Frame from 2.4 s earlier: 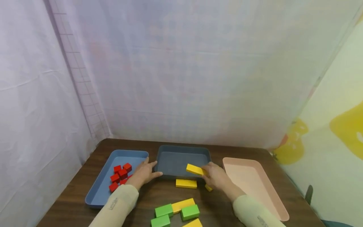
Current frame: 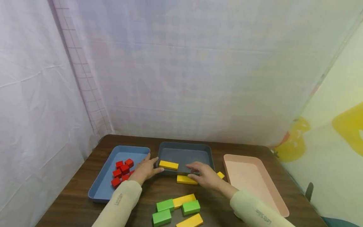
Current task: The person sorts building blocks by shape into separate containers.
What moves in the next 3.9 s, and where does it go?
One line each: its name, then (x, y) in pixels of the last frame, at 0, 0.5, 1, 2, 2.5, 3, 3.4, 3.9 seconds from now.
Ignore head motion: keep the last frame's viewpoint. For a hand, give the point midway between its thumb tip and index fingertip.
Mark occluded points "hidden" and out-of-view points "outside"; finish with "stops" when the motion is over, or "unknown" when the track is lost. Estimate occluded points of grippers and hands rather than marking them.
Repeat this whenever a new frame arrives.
long yellow block: (189, 222) (189, 222) (189, 222) (190, 223) (188, 217) (189, 194) (197, 175) (196, 164)
right hand: (191, 169) (197, 214) (198, 220) (198, 221) (197, 211) (200, 190) (206, 174) (205, 164)

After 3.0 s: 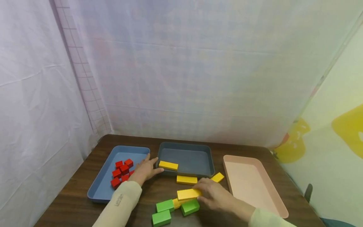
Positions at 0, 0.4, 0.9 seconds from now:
long yellow block: (189, 194) (197, 175) (196, 165)
right hand: (199, 191) (206, 174) (205, 164)

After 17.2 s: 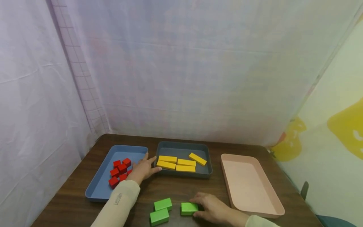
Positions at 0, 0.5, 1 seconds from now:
green rectangular block: (190, 209) (191, 205) (205, 184)
right hand: (196, 205) (197, 201) (210, 181)

